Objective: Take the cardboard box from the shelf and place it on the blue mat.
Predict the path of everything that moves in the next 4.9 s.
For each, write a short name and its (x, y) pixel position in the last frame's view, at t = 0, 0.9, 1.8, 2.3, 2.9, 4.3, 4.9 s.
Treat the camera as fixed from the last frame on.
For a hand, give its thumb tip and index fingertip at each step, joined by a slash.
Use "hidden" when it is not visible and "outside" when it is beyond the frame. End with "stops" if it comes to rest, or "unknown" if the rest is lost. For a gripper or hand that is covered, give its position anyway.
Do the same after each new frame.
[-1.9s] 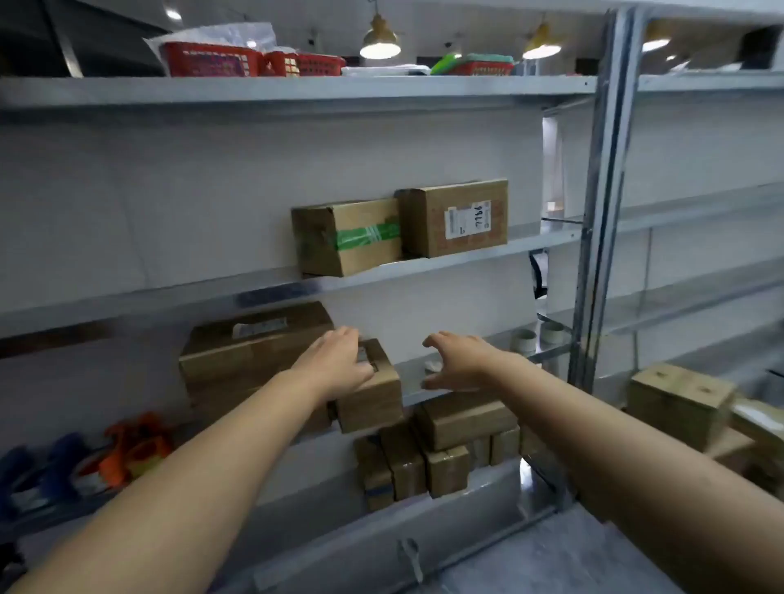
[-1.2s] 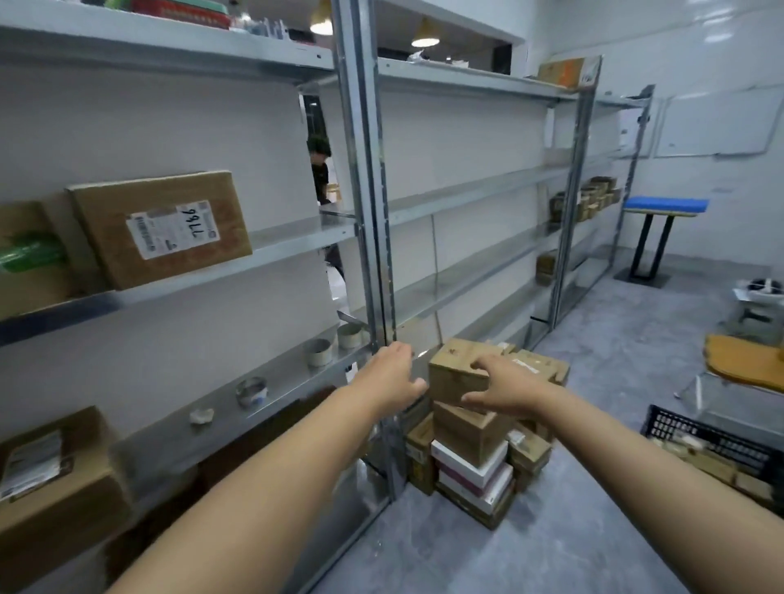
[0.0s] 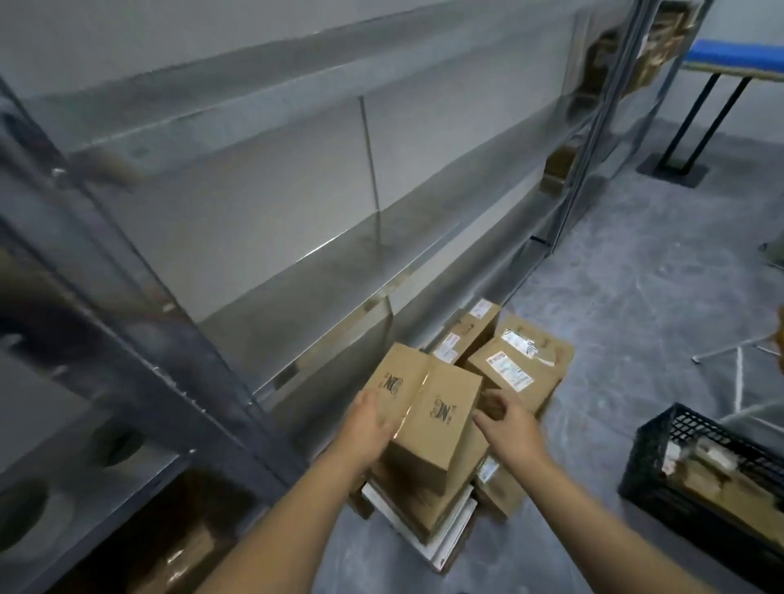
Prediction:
taped cardboard box with JN logos: (423, 410) (439, 436) hidden hidden hidden hidden hidden
left hand: (393, 413)/(380, 389) (391, 423)/(378, 423) unknown
right hand: (469, 413)/(483, 394) (466, 426)/(471, 416) unknown

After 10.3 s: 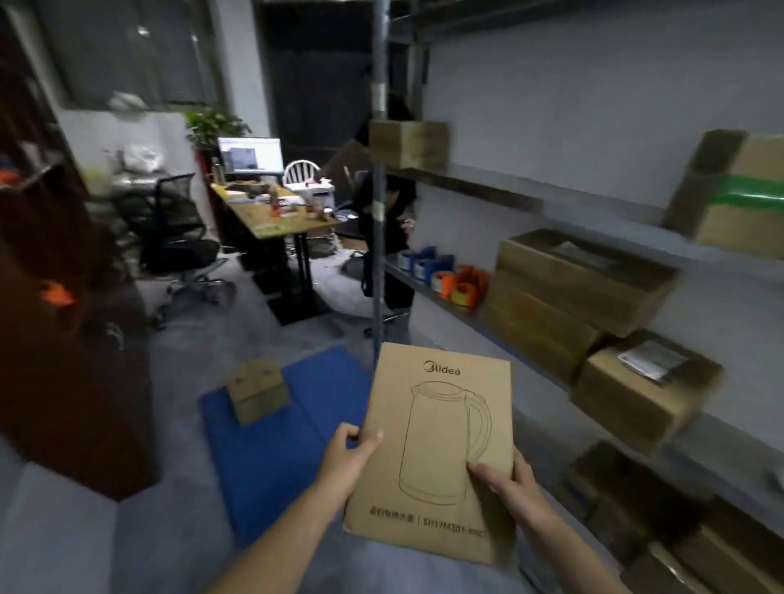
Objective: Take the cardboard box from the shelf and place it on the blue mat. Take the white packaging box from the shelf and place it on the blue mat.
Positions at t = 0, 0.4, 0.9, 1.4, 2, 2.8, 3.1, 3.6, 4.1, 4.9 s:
Midea kettle cardboard box: (435, 451) (348, 383) (332, 342) (318, 336) (304, 366) stops
left hand: (381, 430)/(369, 440) (307, 365)/(300, 375) (296, 322)/(294, 324) (289, 332)/(284, 328) (284, 367)/(278, 367) (289, 296)/(277, 292) (301, 239)/(294, 230) (364, 227)/(367, 209) (507, 307)/(537, 282) unknown
right hand: (468, 464)/(491, 442) (374, 357)/(382, 349) (348, 314)/(356, 311) (325, 315)/(330, 309) (317, 356)/(319, 353) (307, 303)/(302, 297) (326, 249)/(326, 245) (375, 229)/(389, 232) (526, 320)/(555, 322) unknown

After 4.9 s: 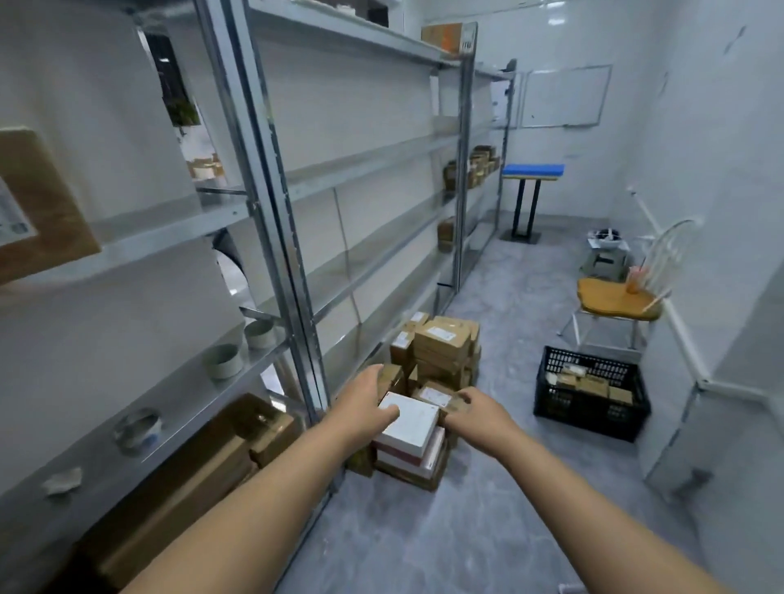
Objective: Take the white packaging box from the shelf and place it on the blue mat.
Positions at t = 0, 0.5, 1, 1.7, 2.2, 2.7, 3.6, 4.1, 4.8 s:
white Huawei router box: (408, 424) (408, 424) (408, 424) (406, 421) (412, 394) (420, 332) outside hidden hidden
left hand: (399, 406)/(383, 364) (389, 322)/(380, 308) (392, 347)/(388, 341) (389, 404)/(384, 399) (386, 377)/(389, 374) (392, 333)/(387, 320) outside unknown
right hand: (441, 417)/(454, 393) (422, 333)/(433, 325) (422, 348)/(428, 348) (424, 422)/(428, 428) (429, 389)/(432, 396) (434, 318)/(441, 327) outside unknown

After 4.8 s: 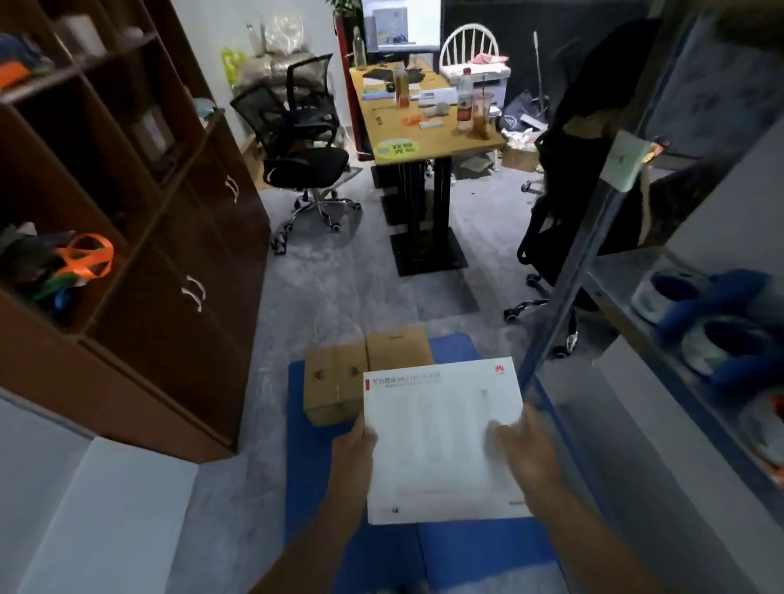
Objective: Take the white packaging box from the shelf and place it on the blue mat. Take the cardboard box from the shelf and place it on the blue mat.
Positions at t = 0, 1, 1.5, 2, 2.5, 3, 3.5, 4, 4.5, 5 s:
white Huawei router box: (446, 441) (478, 338) (469, 371) (464, 384) stops
left hand: (379, 432)/(391, 430) (449, 346)/(453, 338) (446, 371)/(440, 374) (448, 375)/(448, 371) (428, 313)/(420, 297) (405, 153)/(395, 130) (632, 318)/(649, 267) unknown
right hand: (494, 427)/(501, 406) (501, 329)/(507, 322) (487, 369)/(491, 362) (476, 386)/(480, 367) (459, 316)/(454, 300) (438, 126)/(450, 97) (700, 328)/(743, 285) unknown

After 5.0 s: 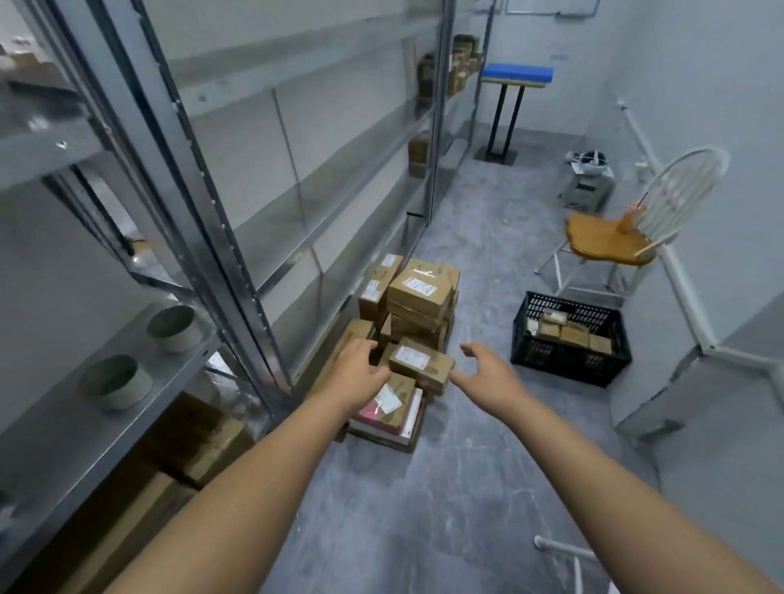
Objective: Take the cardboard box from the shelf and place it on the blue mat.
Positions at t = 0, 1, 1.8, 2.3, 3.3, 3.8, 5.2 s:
cardboard box with pink tape: (387, 403) (381, 390) (389, 387) (343, 303) hidden hidden hidden
left hand: (389, 367)/(379, 339) (366, 380)/(356, 377) (361, 382)/(358, 381) (291, 323)/(285, 317) unknown
right hand: (446, 371)/(456, 347) (395, 386)/(405, 382) (405, 387)/(412, 383) (368, 295)/(372, 284) unknown

